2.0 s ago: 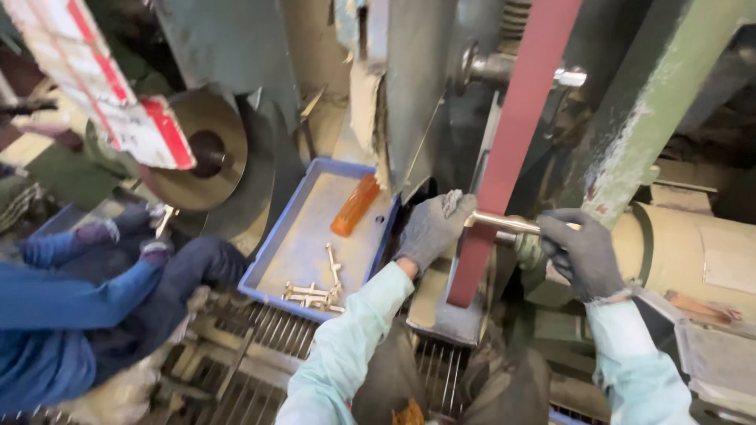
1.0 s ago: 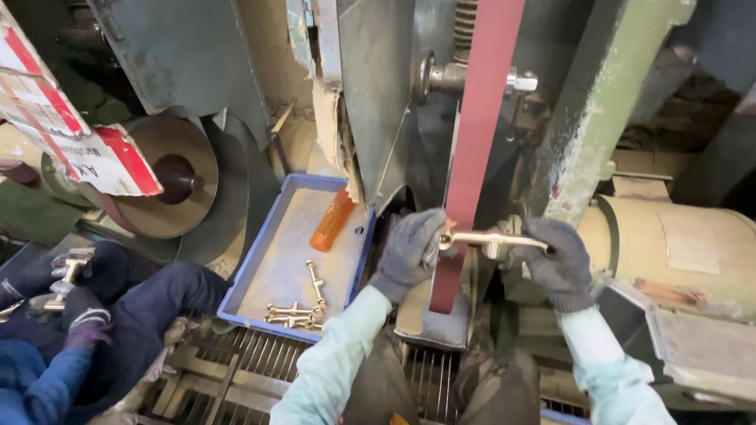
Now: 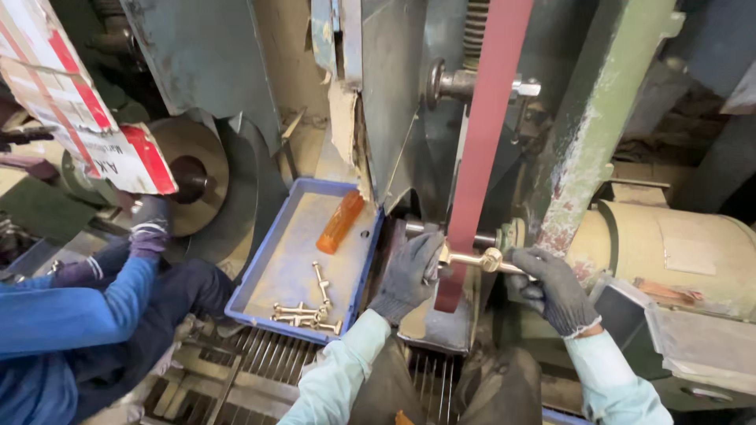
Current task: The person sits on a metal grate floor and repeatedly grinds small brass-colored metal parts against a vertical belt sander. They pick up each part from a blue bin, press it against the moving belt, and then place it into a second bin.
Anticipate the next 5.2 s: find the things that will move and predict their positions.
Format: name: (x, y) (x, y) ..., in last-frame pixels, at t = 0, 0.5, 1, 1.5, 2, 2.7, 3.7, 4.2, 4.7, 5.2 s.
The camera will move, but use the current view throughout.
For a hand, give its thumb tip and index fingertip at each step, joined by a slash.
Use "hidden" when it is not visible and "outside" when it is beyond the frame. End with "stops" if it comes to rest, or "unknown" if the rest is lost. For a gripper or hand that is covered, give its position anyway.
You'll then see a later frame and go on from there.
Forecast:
brass T-shaped pipe fitting: (490, 261) (488, 233) (484, 236) (443, 293) (313, 300) (300, 300) stops
brass T-shaped pipe fitting: hidden hidden hidden hidden hidden outside (481, 385) (453, 334) (454, 333) (455, 340)
left hand: (444, 273)/(438, 235) (450, 239)/(444, 207) (452, 223)/(440, 226) (419, 278)/(419, 272) (325, 293)/(317, 276) (343, 338)/(331, 325) (436, 364)/(441, 360) (416, 317)/(420, 314) (417, 314)/(427, 322) (416, 325)/(419, 314)
right hand: (516, 257)/(507, 261) (506, 243)/(518, 227) (507, 237)/(519, 226) (485, 306)/(484, 294) outside outside (511, 392)/(515, 380) (469, 344)/(483, 330) (472, 337)/(475, 338) (473, 349)/(486, 335)

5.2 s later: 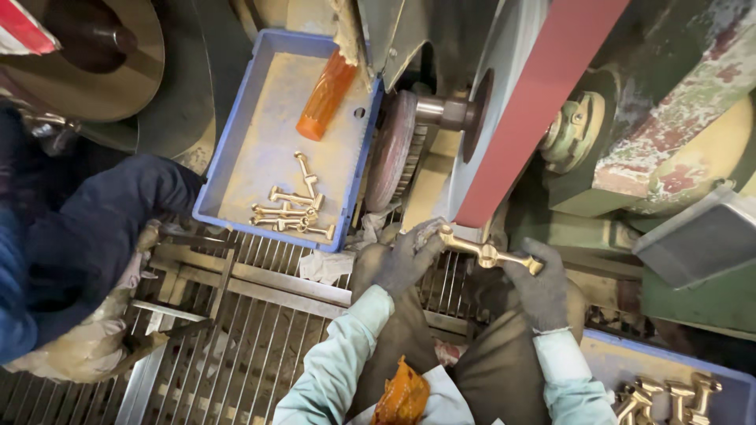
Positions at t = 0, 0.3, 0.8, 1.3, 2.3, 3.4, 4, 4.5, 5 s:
brass T-shaped pipe fitting: (488, 254) (487, 243) (493, 252) (488, 243) (453, 239) (445, 232) (478, 336) (485, 279) (488, 233)
left hand: (440, 239)/(443, 223) (443, 224)/(449, 218) (446, 237)/(449, 234) (444, 224)/(448, 218) (422, 233)/(420, 225) (417, 217)/(415, 216) (453, 379)/(448, 356) (429, 260)/(440, 255) (443, 214)/(451, 214)
right hand: (509, 263)/(527, 244) (508, 247)/(524, 236) (513, 256)/(528, 244) (508, 247)/(522, 238) (482, 250)/(493, 222) (473, 252)/(483, 229) (487, 299)/(505, 263) (511, 289)/(524, 267) (505, 240)/(518, 230)

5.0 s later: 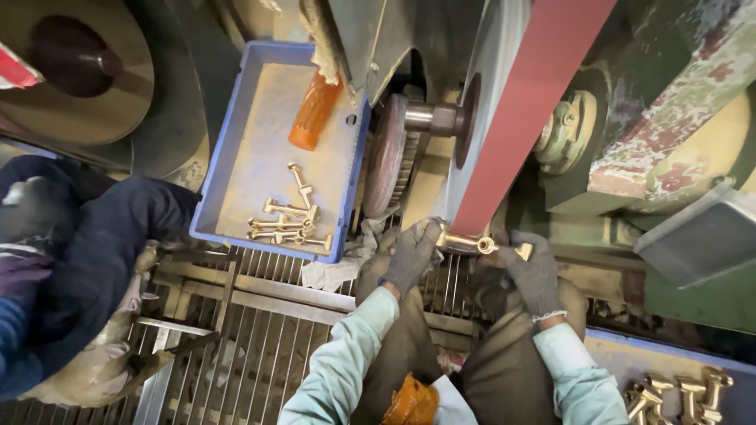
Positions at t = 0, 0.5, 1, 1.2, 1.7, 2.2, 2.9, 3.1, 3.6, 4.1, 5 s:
brass T-shaped pipe fitting: (484, 244) (475, 250) (485, 243) (480, 241) (467, 268) (442, 241) (431, 233) (436, 242) (430, 240) (480, 290) (484, 254)
left hand: (437, 228)/(446, 227) (437, 230)/(441, 239) (436, 228)/(439, 215) (435, 222)/(444, 230) (428, 269)/(421, 239) (408, 233)/(404, 217) (402, 217)/(402, 221) (400, 230)/(405, 223) (402, 221)/(403, 222) (414, 282)/(400, 260) (438, 235)/(447, 236)
right hand: (501, 251)/(515, 239) (499, 246)/(501, 251) (502, 245)/(526, 225) (497, 243)/(506, 237) (491, 286)/(515, 243) (470, 253)/(487, 222) (457, 243)/(457, 241) (466, 260)/(480, 235) (454, 247)/(458, 241) (506, 303)/(516, 287) (506, 259)/(516, 246)

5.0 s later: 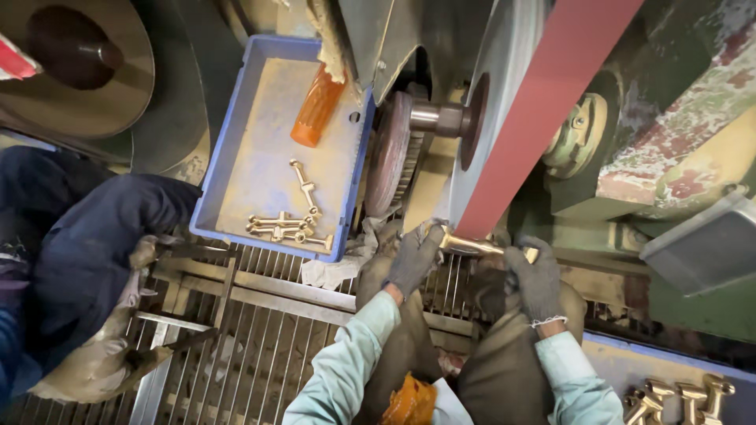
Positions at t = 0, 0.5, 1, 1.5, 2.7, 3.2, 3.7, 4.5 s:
brass T-shaped pipe fitting: (487, 248) (481, 248) (484, 247) (477, 253) (439, 240) (434, 239) (507, 313) (485, 252)
left hand: (440, 229)/(450, 230) (441, 226)/(445, 240) (437, 232)/(445, 227) (428, 249)/(426, 231) (405, 220)/(405, 220) (404, 222)/(405, 222) (429, 323)/(429, 303) (436, 240)/(444, 231)
right hand: (508, 252)/(518, 240) (505, 236)/(506, 251) (500, 252)/(520, 235) (494, 261)/(516, 235) (466, 252)/(469, 242) (461, 251)/(470, 234) (484, 330)/(496, 307) (507, 265)/(528, 244)

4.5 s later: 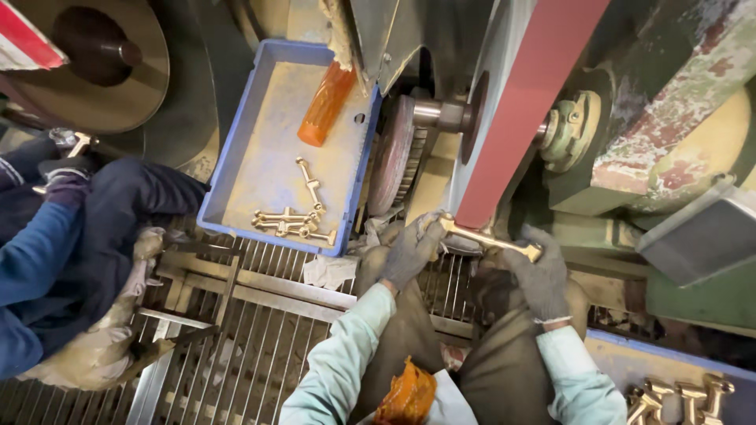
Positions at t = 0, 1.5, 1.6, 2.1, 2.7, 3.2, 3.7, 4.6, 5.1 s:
brass T-shaped pipe fitting: (488, 241) (480, 232) (478, 234) (458, 253) (442, 234) (441, 236) (440, 232) (493, 271) (488, 236)
left hand: (439, 229)/(447, 220) (438, 213)/(447, 220) (438, 212)/(445, 222) (423, 248)/(413, 221) (408, 220)/(407, 225) (408, 218)/(411, 215) (411, 212)/(412, 213) (441, 264)/(443, 243) (444, 218)/(451, 218)
right hand: (510, 254)/(531, 233) (502, 235)/(510, 233) (499, 229)/(502, 238) (486, 274)/(509, 225) (467, 240)/(467, 232) (470, 249)/(476, 230) (467, 243)/(478, 233) (524, 280)/(530, 262) (511, 242)/(527, 230)

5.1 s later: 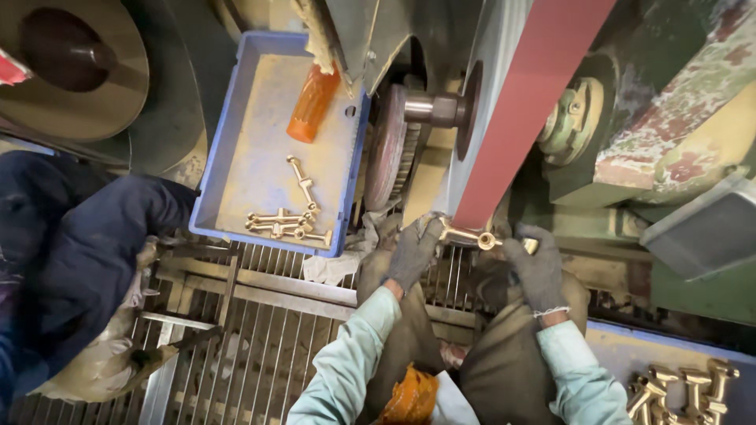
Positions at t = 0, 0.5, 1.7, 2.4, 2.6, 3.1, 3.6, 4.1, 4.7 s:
brass T-shaped pipe fitting: (486, 240) (487, 246) (479, 263) (440, 235) (437, 233) (447, 233) (441, 233) (513, 297) (599, 82)
left hand: (440, 224)/(448, 222) (438, 227)/(445, 237) (440, 267)/(432, 246) (411, 221)/(412, 221) (409, 216)/(414, 217) (411, 224)/(407, 208) (408, 215)/(412, 222) (458, 306)/(450, 266) (511, 100)/(490, 33)
right hand: (509, 245)/(525, 233) (509, 239)/(506, 243) (501, 277)/(527, 238) (467, 247)/(471, 231) (463, 239)/(466, 234) (473, 249)/(492, 217) (473, 244)/(482, 232) (546, 304)/(571, 285) (641, 99)/(700, 65)

